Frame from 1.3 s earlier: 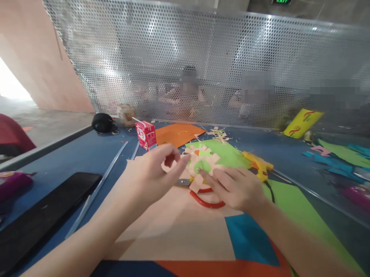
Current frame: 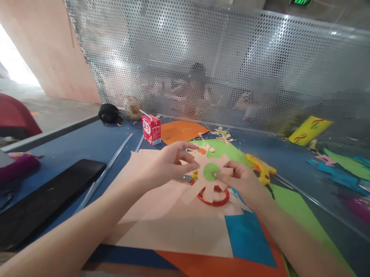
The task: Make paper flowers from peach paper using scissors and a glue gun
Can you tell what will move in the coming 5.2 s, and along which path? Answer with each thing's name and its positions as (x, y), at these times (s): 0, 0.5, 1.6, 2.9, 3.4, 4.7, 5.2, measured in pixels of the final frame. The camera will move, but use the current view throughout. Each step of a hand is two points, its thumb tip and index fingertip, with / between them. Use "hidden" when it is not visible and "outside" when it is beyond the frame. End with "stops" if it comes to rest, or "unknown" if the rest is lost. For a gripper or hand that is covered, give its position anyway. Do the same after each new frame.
peach paper flower with green center: (212, 172) (228, 158) (228, 163) (218, 159) (217, 161) stops
left hand: (199, 164)/(197, 150) (202, 163)/(197, 160) (207, 169)/(203, 158) (201, 157)/(201, 156) (208, 164)/(204, 156) (207, 164)/(203, 156) (202, 157)/(202, 160)
right hand: (215, 171)/(219, 171) (229, 161)/(232, 160) (227, 166)/(231, 161) (219, 162)/(226, 167) (219, 165)/(223, 163) stops

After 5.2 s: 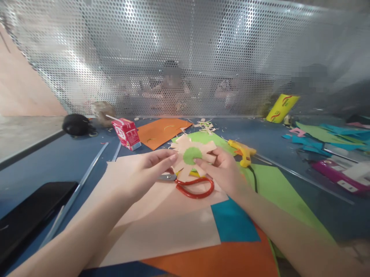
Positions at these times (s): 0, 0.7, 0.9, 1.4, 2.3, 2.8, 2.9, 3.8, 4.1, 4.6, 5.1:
peach paper flower with green center: (193, 156) (190, 157) (190, 158) (189, 158) (198, 161) (192, 184) (192, 184) (190, 181) (197, 173) (184, 161) (185, 161)
left hand: (176, 155)/(180, 157) (182, 161)/(182, 162) (181, 161)/(183, 163) (182, 160)/(183, 162) (169, 156)/(176, 140) (168, 186)/(173, 152) (170, 190)/(170, 151) (170, 181)/(143, 132) (172, 174)/(157, 126) (177, 159)/(165, 140) (170, 149)/(160, 140)
right hand: (194, 159)/(198, 156) (201, 151)/(201, 159) (201, 152)/(201, 159) (202, 153)/(204, 163) (207, 161)/(203, 163) (212, 183)/(198, 179) (212, 184)/(199, 178) (209, 177)/(198, 176) (206, 171)/(200, 168) (191, 166)/(190, 163) (192, 165)/(192, 163)

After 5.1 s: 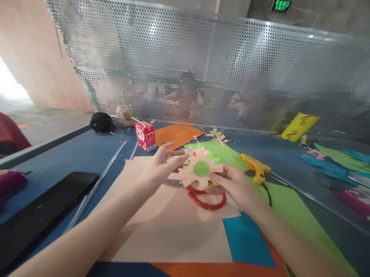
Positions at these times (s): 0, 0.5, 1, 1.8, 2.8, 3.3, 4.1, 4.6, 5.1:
peach paper flower with green center: (201, 168) (203, 167) (203, 166) (216, 153) (228, 144) (214, 155) (212, 155) (209, 160) (208, 162)
left hand: (189, 155)/(178, 145) (192, 166)/(181, 149) (191, 163)/(180, 149) (204, 174)/(189, 158) (186, 155)/(177, 162) (204, 168)/(200, 162) (142, 118)/(140, 118) (191, 166)/(193, 154) (192, 166)/(194, 155)
right hand: (208, 174)/(207, 172) (210, 173)/(209, 170) (210, 172)/(209, 170) (219, 162)/(225, 165) (230, 153)/(232, 154) (215, 164)/(217, 162) (217, 162)/(220, 165) (215, 169)/(218, 169) (214, 169)/(215, 169)

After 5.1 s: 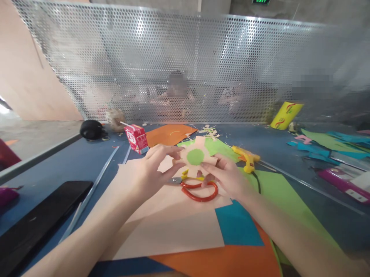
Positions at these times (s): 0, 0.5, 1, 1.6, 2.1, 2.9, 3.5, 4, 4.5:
peach paper flower with green center: (195, 157) (194, 157) (196, 156) (196, 156) (196, 156) (195, 158) (204, 148) (216, 139) (195, 161)
left hand: (181, 163)/(180, 152) (174, 162)/(184, 153) (153, 135)/(147, 131) (178, 165)/(184, 156) (172, 165)/(190, 154) (177, 166)/(187, 148) (183, 171)/(185, 149) (180, 169)/(180, 160) (176, 155)/(177, 161)
right hand: (201, 163)/(202, 163) (201, 164)/(203, 165) (201, 162)/(207, 165) (201, 162)/(205, 162) (202, 164)/(204, 165) (202, 166)/(201, 165) (208, 154)/(215, 158) (217, 146)/(225, 150) (202, 164)/(204, 153)

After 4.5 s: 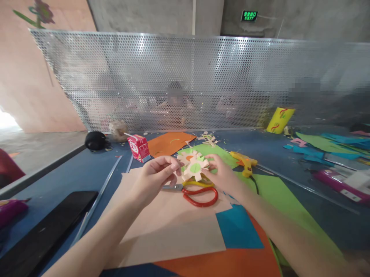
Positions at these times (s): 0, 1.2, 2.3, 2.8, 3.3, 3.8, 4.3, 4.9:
left hand: (177, 163)/(178, 168) (187, 173)/(202, 175) (167, 155)/(167, 149) (187, 191)/(191, 179) (193, 223)/(210, 199) (190, 268)/(187, 257) unknown
right hand: (202, 170)/(204, 160) (210, 165)/(206, 168) (268, 136)/(269, 146) unknown

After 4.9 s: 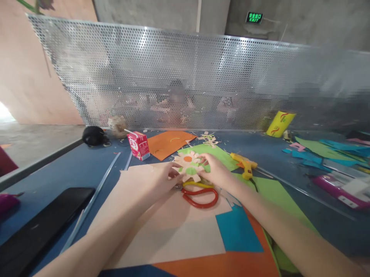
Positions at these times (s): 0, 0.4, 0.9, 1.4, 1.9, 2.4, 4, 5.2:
peach paper flower with green center: (191, 171) (190, 171) (191, 165) (198, 164) (198, 165) (199, 165) (204, 172) (204, 172)
left hand: (184, 174)/(181, 169) (184, 180)/(184, 173) (184, 175)/(184, 170) (187, 169)/(185, 182) (193, 177)/(189, 185) (195, 182)/(192, 185) (196, 199)/(203, 193) outside/(194, 247)
right hand: (199, 171)/(197, 158) (199, 170)/(199, 165) (201, 157)/(204, 154) (208, 154)/(214, 152) (209, 154)/(215, 151) (210, 154)/(215, 151) (217, 154)/(217, 151) (229, 148)/(239, 149)

